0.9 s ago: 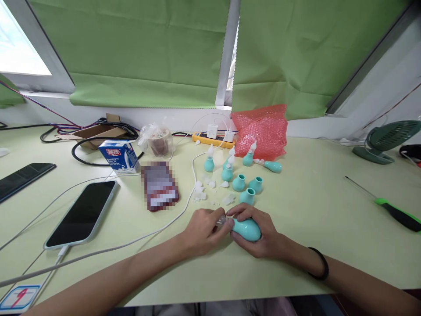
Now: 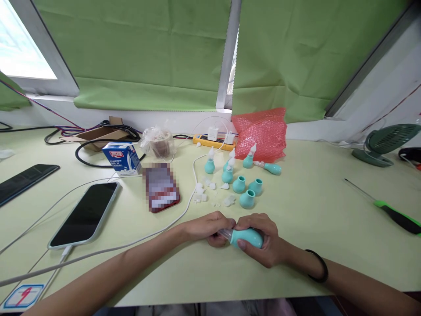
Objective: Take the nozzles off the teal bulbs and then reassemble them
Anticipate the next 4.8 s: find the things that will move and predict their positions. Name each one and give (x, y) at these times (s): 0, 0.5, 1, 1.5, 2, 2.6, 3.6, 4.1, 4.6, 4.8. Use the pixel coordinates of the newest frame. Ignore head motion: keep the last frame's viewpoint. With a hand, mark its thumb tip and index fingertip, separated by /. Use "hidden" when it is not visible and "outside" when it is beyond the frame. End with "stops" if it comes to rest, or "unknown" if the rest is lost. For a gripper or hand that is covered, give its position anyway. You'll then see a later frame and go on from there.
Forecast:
teal bulb: (248, 238) (250, 233) (259, 196) (261, 174) stops
teal bulb: (273, 169) (273, 169) (273, 169) (273, 169) (273, 169) (269, 167) (269, 169) (290, 166) (245, 223) (245, 223)
clear nozzle tube: (225, 234) (217, 204) hidden hidden hidden hidden hidden hidden hidden hidden
clear nozzle tube: (261, 164) (261, 164) (261, 164) hidden hidden hidden (262, 163) (284, 153) (230, 219) (229, 220)
white nozzle tip: (256, 163) (256, 163) (256, 163) (256, 163) (256, 163) (256, 163) (256, 162) (279, 145) (219, 217) (210, 203)
left hand: (238, 225)/(215, 232) (228, 201)/(218, 209) (220, 207)/(222, 187) (222, 215)/(231, 200) (219, 216)/(228, 211) (219, 216)/(226, 211) (219, 216)/(226, 212) (219, 214)/(224, 208) (225, 206)/(213, 229) (216, 189)/(209, 213)
right hand: (241, 241)/(239, 230) (244, 240)/(236, 225) (260, 198)/(269, 189) (265, 171)/(268, 170) (273, 167)/(271, 160) (260, 179)/(263, 168) (270, 175)/(270, 164) (285, 167)/(293, 159) (234, 227)/(231, 213) (233, 229)/(230, 215)

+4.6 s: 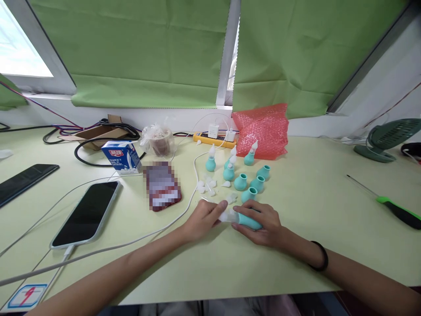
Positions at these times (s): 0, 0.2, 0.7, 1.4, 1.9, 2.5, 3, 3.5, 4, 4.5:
teal bulb: (249, 222) (250, 222) (245, 217) (245, 226) (244, 226) (243, 228) (242, 225) (243, 227) (247, 221) (242, 230)
clear nozzle tube: (233, 217) (231, 218) (228, 213) (234, 206) (236, 205) (235, 207) (236, 205) (235, 206) (244, 199) (224, 222)
white nozzle tip: (223, 216) (214, 202) hidden hidden hidden hidden hidden hidden hidden hidden
left hand: (227, 204)/(215, 228) (217, 187)/(211, 211) (218, 197)/(221, 188) (233, 207)/(232, 203) (232, 209)/(232, 207) (227, 209)/(232, 211) (228, 209)/(230, 208) (223, 212)/(230, 209) (219, 201)/(221, 203) (232, 219)/(228, 218)
right hand: (236, 225)/(233, 211) (236, 227)/(232, 213) (235, 221)/(234, 211) (241, 205)/(233, 224) (238, 211)/(230, 218) (236, 212)/(234, 223) (238, 210)/(235, 220) (238, 209)/(234, 219) (245, 210)/(240, 222) (231, 237)/(233, 240)

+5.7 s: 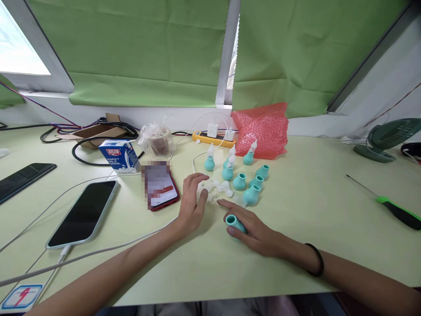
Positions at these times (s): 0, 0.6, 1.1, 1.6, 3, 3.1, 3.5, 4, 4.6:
teal bulb: (236, 224) (237, 220) (235, 212) (255, 156) (244, 173) stops
teal bulb: (248, 159) (248, 159) (248, 159) (248, 159) (240, 240) (241, 240) (234, 244) (234, 229) (239, 221)
white nozzle tip: (255, 144) (255, 144) (255, 144) (255, 144) (211, 217) (216, 215) (213, 189) hidden hidden
clear nozzle tube: (252, 150) (252, 150) (252, 150) hidden (222, 225) (226, 224) (218, 237) (219, 214) (226, 212)
left hand: (205, 189)/(210, 181) (199, 182)/(207, 173) (201, 183)/(209, 174) (207, 186)/(211, 177) (218, 203)/(212, 226) (220, 198)/(209, 223) (218, 194)/(220, 187) (212, 198)/(224, 185) (223, 211)/(230, 206)
right hand: (230, 232)/(224, 224) (235, 221)/(234, 211) (234, 216)/(232, 206) (253, 157)/(256, 152) (233, 242)/(223, 244) (233, 241)/(224, 244) (231, 255)/(215, 254) (230, 234)/(225, 217) (231, 225)/(237, 213)

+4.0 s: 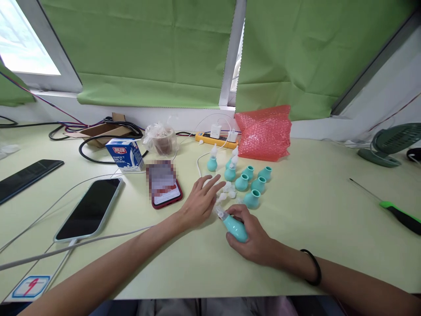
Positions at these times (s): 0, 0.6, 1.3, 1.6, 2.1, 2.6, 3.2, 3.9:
teal bulb: (236, 229) (240, 221) (238, 221) (238, 220) (240, 225) (241, 223) (241, 219) (240, 223)
left hand: (215, 197)/(226, 185) (225, 210)/(232, 205) (226, 208)/(227, 209) (223, 203)/(223, 204) (228, 217)/(228, 212) (226, 211)/(228, 214) (225, 208)/(226, 211) (218, 188)/(219, 193)
right hand: (231, 233)/(227, 216) (233, 224)/(239, 213) (233, 223)/(233, 210) (233, 223)/(234, 209) (234, 230)/(235, 214) (235, 227)/(236, 213) (235, 223)/(236, 209) (235, 226)/(234, 213)

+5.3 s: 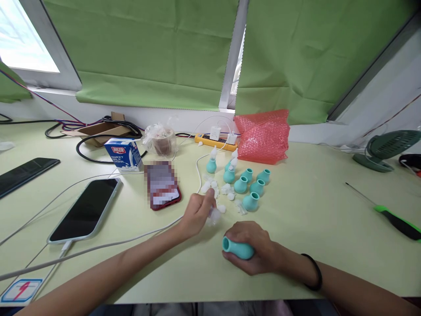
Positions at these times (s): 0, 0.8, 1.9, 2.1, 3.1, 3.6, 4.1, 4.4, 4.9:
teal bulb: (238, 248) (232, 228) (254, 163) (253, 167) (252, 167) stops
teal bulb: (229, 176) (229, 176) (229, 176) (229, 176) (220, 168) (219, 217) (219, 222) (214, 236) (213, 227)
teal bulb: (228, 168) (228, 168) (228, 168) (228, 168) (231, 166) (236, 214) (235, 240) (229, 257) (227, 245)
white nozzle tip: (234, 162) (234, 162) (234, 162) (234, 162) (232, 155) (237, 196) (239, 207) (240, 221) (237, 208)
left hand: (213, 191)/(213, 215) (199, 192)/(210, 190) (215, 206)/(221, 207) (217, 209)/(221, 208) (219, 209)/(223, 204) (237, 237)/(232, 200) (239, 239)/(240, 227) (230, 263)/(235, 248) (229, 239)/(237, 235)
right hand: (228, 257)/(226, 246) (227, 232)/(220, 221) (254, 161)/(257, 159) (249, 164)/(253, 156) (231, 147)/(236, 156) (244, 177)/(258, 200) (249, 199)/(257, 215) (248, 204)/(258, 233) (245, 200)/(241, 214)

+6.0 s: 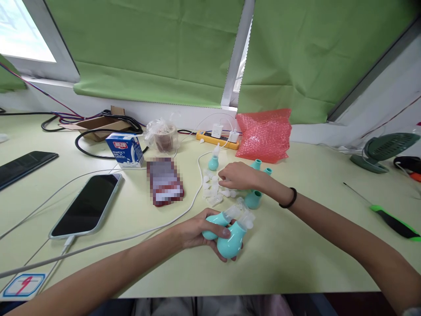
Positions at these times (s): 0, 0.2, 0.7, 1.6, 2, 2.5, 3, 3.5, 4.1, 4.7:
teal bulb: (214, 225) (214, 220) (216, 216) (230, 224) (242, 233) (242, 236) (242, 234) (244, 233) (252, 228) (249, 225)
teal bulb: (230, 241) (231, 235) (234, 229) (248, 237) (258, 244) (259, 246) (256, 242) (258, 249) (250, 250) (251, 248)
left hand: (231, 238)/(240, 232) (233, 234)/(236, 226) (235, 222)/(229, 217) (229, 219)/(228, 217) (235, 214)/(235, 211) (230, 215)/(234, 215) (226, 215)/(231, 215) (234, 208)/(232, 216) (220, 204)/(219, 209) (232, 219)/(242, 212)
right hand: (222, 180)/(230, 183) (222, 178)/(224, 179) (238, 223)/(232, 210) (252, 213)/(239, 222) (250, 219)/(239, 228) (249, 219)/(240, 227) (247, 212)/(239, 225) (253, 219)/(245, 230) (237, 229)/(242, 231) (235, 226)/(241, 227)

